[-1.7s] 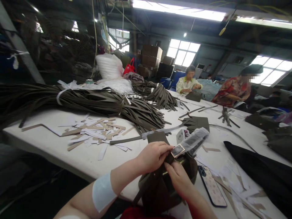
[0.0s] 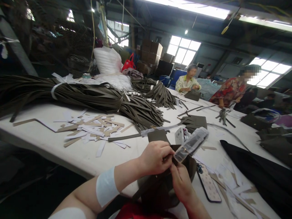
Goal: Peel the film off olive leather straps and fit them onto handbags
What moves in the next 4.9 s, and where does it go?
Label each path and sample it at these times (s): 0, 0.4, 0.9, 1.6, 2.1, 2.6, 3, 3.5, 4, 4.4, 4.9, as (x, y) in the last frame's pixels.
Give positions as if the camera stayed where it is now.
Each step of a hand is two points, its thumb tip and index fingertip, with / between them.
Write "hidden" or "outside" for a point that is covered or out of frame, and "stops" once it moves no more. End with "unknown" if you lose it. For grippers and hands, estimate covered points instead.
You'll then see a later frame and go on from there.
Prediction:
olive leather handbag: (162, 184) (161, 183) (163, 183) (167, 182) (164, 180) (167, 176) (172, 176) (160, 164) (154, 161) (155, 160) (151, 173)
film-wrapped olive strap: (197, 137) (194, 132) (191, 131) (198, 136) (195, 134) (191, 127) (191, 123) (171, 125) (168, 118) (170, 116) (181, 144)
left hand: (171, 156)/(174, 157) (166, 158)/(169, 160) (164, 155)/(166, 157) (166, 167)/(169, 151) (161, 163)/(167, 157) (154, 161)/(160, 156) (163, 160)/(164, 152) (150, 133)/(149, 135) (130, 137)/(137, 133) (137, 141)/(140, 141) (142, 136)/(145, 140)
right hand: (170, 161)/(162, 166) (168, 160)/(160, 165) (174, 164)/(172, 157) (177, 166)/(176, 173) (167, 173)/(166, 180) (173, 165)/(170, 169) (196, 137)/(199, 132) (188, 139)/(183, 142) (173, 164)/(171, 148) (170, 167)/(170, 150) (168, 183)/(167, 175)

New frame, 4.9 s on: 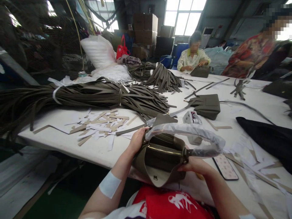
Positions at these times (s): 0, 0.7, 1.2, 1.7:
olive leather handbag: (160, 161) (161, 137) (155, 134) (159, 135)
film-wrapped olive strap: (189, 130) (160, 104) (160, 103) (162, 103)
left hand: (145, 127)/(150, 130) (133, 126)/(141, 126) (137, 129)/(140, 127) (137, 128)/(140, 126)
right hand: (179, 168)/(177, 161) (174, 135)/(173, 139) (173, 132)/(175, 136) (174, 135)/(173, 136)

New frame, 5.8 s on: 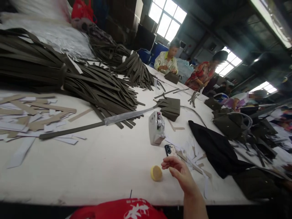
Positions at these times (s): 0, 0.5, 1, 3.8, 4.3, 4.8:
olive leather handbag: (170, 108) (170, 108) (170, 108) (132, 156) (132, 143) (134, 138)
film-wrapped olive strap: (120, 118) (120, 118) (118, 120) (121, 116) (26, 98) (68, 107)
right hand: (169, 170)/(165, 163) (165, 161)/(161, 157) (164, 145)/(162, 144) (137, 160)/(131, 145) (122, 138)/(121, 131) (112, 173)/(109, 171)

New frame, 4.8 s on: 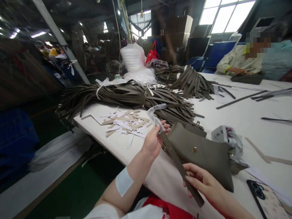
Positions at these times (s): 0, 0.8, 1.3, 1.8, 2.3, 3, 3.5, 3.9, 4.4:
film-wrapped olive strap: (153, 117) (160, 116) (161, 117) (163, 119) (161, 120) (161, 121) (163, 123) (157, 126) (146, 133)
left hand: (159, 125)/(164, 122) (165, 124)/(171, 121) (170, 127)/(176, 124) (176, 132)/(180, 130) (177, 132)/(180, 130) (176, 135)/(181, 133) (178, 139)/(182, 136) (183, 143)/(181, 139) (171, 147)/(168, 146)
right hand: (184, 175)/(179, 173) (213, 173)/(205, 170) (215, 178)/(207, 169) (215, 182)/(207, 169) (212, 185)/(208, 168) (214, 181)/(210, 169) (222, 188)/(219, 175) (219, 183)/(212, 197) (218, 187)/(212, 189)

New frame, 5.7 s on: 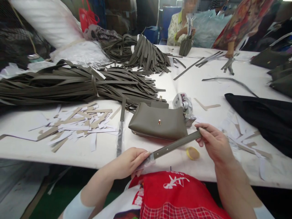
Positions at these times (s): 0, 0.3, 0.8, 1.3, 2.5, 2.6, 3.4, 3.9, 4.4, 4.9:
film-wrapped olive strap: (123, 165) (128, 165) (134, 160) (134, 158) (132, 160) stops
left hand: (151, 154)/(144, 168) (161, 154)/(160, 167) (166, 151)/(166, 165) (167, 150)/(165, 165) (167, 151)/(167, 163) (167, 151)/(167, 164) (166, 153)/(167, 166) (166, 150)/(169, 165) (168, 155)/(166, 157) (168, 157)/(166, 157)
right hand: (200, 129)/(196, 127) (205, 128)/(202, 121) (189, 140)/(189, 137) (182, 145)/(181, 138) (192, 133)/(186, 133) (191, 133)/(185, 133) (193, 134)/(187, 134) (192, 134)/(187, 135) (197, 142)/(193, 136) (196, 142)/(192, 137)

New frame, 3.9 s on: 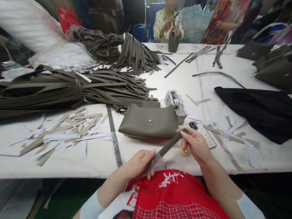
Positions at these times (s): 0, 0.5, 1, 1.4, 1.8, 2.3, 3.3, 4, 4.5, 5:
film-wrapped olive strap: (121, 167) (122, 167) (121, 167) (121, 168) (121, 168) (125, 165) (123, 166) (126, 164) stops
left hand: (157, 151)/(161, 165) (158, 156)/(158, 158) (158, 158)/(157, 158) (158, 158)/(158, 158) (158, 158)/(158, 158) (163, 158)/(163, 156) (162, 166)/(163, 153) (163, 160)/(165, 150) (162, 159)/(164, 148) (159, 156)/(167, 169)
right hand: (181, 132)/(178, 133) (186, 139)/(183, 134) (186, 139)/(182, 134) (186, 140)/(182, 135) (187, 141)/(183, 135) (185, 129)/(182, 127) (181, 132)/(178, 130) (182, 130)/(179, 127) (184, 130)/(180, 126) (186, 127)/(187, 136)

